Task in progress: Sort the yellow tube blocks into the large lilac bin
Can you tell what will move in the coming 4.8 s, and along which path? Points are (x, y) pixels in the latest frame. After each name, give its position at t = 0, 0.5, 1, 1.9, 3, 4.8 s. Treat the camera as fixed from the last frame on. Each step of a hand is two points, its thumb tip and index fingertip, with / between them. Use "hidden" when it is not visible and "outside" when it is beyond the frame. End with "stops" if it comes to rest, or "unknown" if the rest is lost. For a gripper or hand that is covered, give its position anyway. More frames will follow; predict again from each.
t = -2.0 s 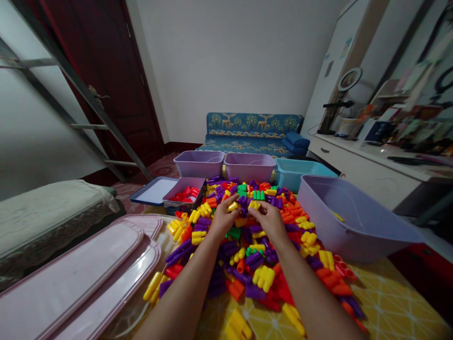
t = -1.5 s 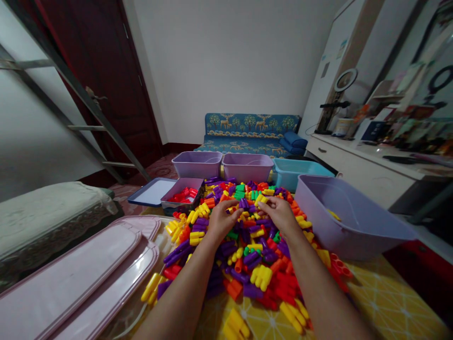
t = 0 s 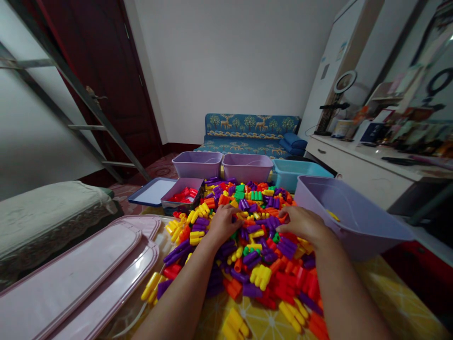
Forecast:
purple tube block: hidden (246, 213) (244, 209) (248, 214) (244, 203) (214, 161)
left hand: (242, 222)/(243, 212) (242, 222)/(243, 208) (237, 217)/(243, 200) (229, 225)/(234, 216) (233, 202)/(232, 201) (220, 164)/(221, 161)
right hand: (277, 228)/(278, 218) (247, 218)/(241, 205) (244, 212)/(243, 206) (248, 217)/(244, 212) (245, 207)/(244, 198) (244, 215)/(241, 210)

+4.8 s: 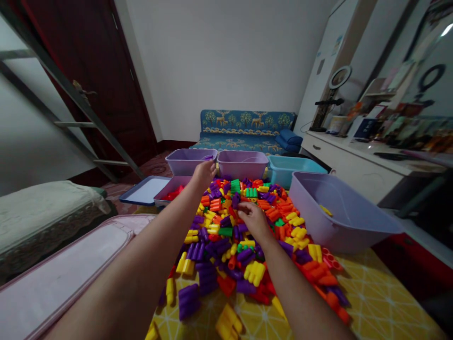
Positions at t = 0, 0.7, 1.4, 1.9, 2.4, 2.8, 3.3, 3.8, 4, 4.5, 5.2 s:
purple tube block: (236, 200) (233, 199) (218, 198) hidden hidden hidden hidden hidden hidden hidden hidden
left hand: (214, 161)/(215, 158) (228, 217)/(232, 198) (219, 199)/(221, 203) (216, 187)/(217, 181) (231, 224)/(222, 209) (237, 226)/(232, 202) (230, 224)/(232, 202) (227, 225)/(230, 203) (228, 224)/(230, 202) (226, 224)/(230, 202) (233, 210)/(230, 200)
right hand: (239, 211)/(236, 206) (237, 215)/(233, 200) (237, 210)/(234, 205) (238, 212)/(233, 209) (242, 213)/(248, 205) (239, 222)/(243, 201) (235, 223)/(232, 205) (236, 224)/(236, 207) (237, 222)/(236, 205) (234, 222)/(231, 204) (233, 218)/(231, 203)

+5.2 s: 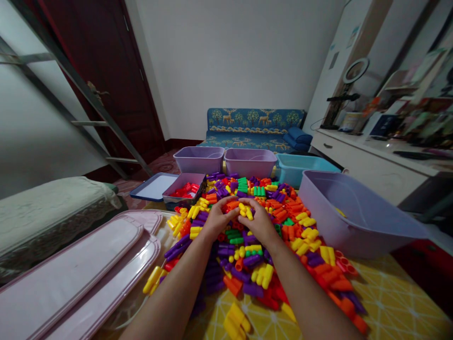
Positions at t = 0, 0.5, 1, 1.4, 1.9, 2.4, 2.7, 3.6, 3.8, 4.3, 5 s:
bunch of yellow tube blocks: (246, 211) (254, 203) (260, 205) (327, 185) hidden hidden hidden hidden hidden hidden hidden
red tube block: hidden hidden hidden hidden hidden hidden hidden hidden hidden (238, 202) (228, 204)
left hand: (240, 209)/(238, 198) (235, 204)/(236, 197) (233, 206)/(235, 202) (233, 208)/(236, 203) (233, 209)/(236, 204) (233, 210)/(223, 197) (237, 215)/(238, 195) (235, 208)/(233, 200) (237, 213)/(237, 207) (237, 207)/(237, 199) (245, 216)/(241, 201)
right hand: (240, 216)/(239, 201) (245, 203)/(245, 197) (256, 209)/(257, 206) (316, 178)/(316, 187) (258, 198)/(263, 191) (254, 212)/(265, 200) (242, 218)/(246, 197) (247, 213)/(239, 201) (244, 219)/(236, 210) (240, 212)/(235, 198) (250, 199)/(250, 197)

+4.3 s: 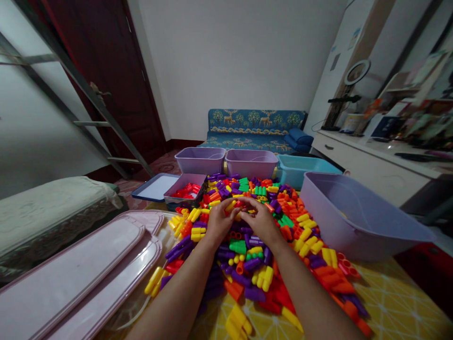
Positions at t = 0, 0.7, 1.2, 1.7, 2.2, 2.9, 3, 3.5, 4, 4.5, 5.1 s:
red tube block: (239, 203) (230, 205) (223, 207) (189, 189) hidden hidden hidden hidden hidden hidden hidden
small yellow tube block: hidden hidden hidden hidden hidden (236, 217) (237, 215) (237, 216) (237, 215) (247, 209) hidden
left hand: (239, 208)/(238, 200) (247, 217)/(243, 202) (234, 201)/(234, 203) (185, 189)/(195, 184) (218, 211)/(226, 203) (229, 214)/(241, 199) (230, 214)/(241, 200) (232, 211)/(241, 206) (234, 211)/(240, 208) (232, 211)/(237, 203) (240, 215)/(230, 202)
right hand: (242, 213)/(237, 199) (252, 200)/(252, 198) (243, 210)/(243, 199) (241, 215)/(241, 207) (241, 216)/(240, 207) (241, 218)/(238, 202) (242, 217)/(238, 204) (241, 216)/(237, 210) (232, 223)/(235, 211) (246, 215)/(245, 204) (247, 213)/(257, 206)

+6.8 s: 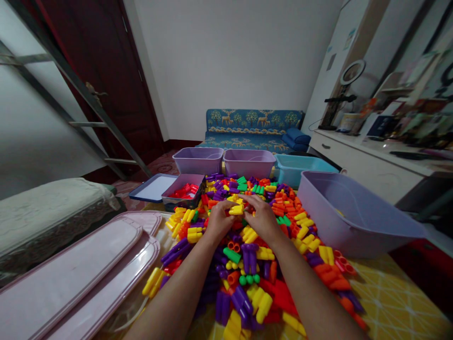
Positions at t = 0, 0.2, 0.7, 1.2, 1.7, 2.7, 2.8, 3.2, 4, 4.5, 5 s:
yellow triple tube block: (236, 210) (235, 211) (287, 181) hidden hidden hidden hidden hidden hidden hidden hidden
left hand: (234, 214)/(239, 208) (233, 216)/(240, 209) (238, 211)/(240, 209) (238, 211)/(240, 210) (230, 208)/(220, 198) (235, 202)/(233, 194) (231, 199)/(231, 195) (222, 194)/(226, 195) (242, 226)/(239, 202) (233, 205)/(234, 196) (232, 208)/(234, 205)
right hand: (247, 211)/(235, 196) (240, 213)/(229, 206) (285, 183)/(284, 185) (329, 188)/(323, 186) (253, 209)/(262, 207) (244, 211)/(243, 196) (242, 224)/(240, 210) (221, 262)/(217, 238) (245, 222)/(237, 206) (249, 203)/(242, 195) (242, 223)/(244, 215)

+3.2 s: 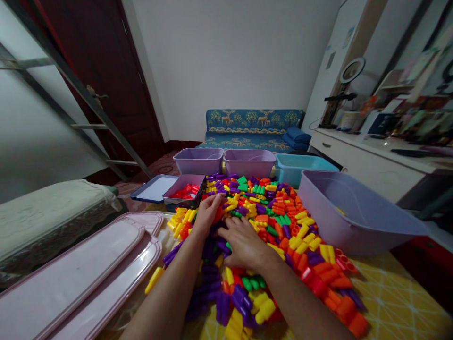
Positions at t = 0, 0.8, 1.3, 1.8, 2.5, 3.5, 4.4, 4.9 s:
green tube block: hidden hidden hidden hidden (251, 215) (259, 209) (247, 209) (246, 207)
left hand: (223, 194)/(226, 195) (243, 225)/(240, 202) (234, 205)/(234, 196) (233, 208)/(235, 205) (237, 213)/(239, 206) (238, 211)/(226, 197) (244, 221)/(244, 199) (240, 217)/(241, 198)
right hand: (223, 261)/(218, 237) (246, 222)/(238, 205) (250, 203)/(243, 194) (243, 223)/(245, 215) (245, 219)/(245, 207) (257, 211)/(257, 207) (242, 212)/(240, 207) (241, 211)/(238, 205)

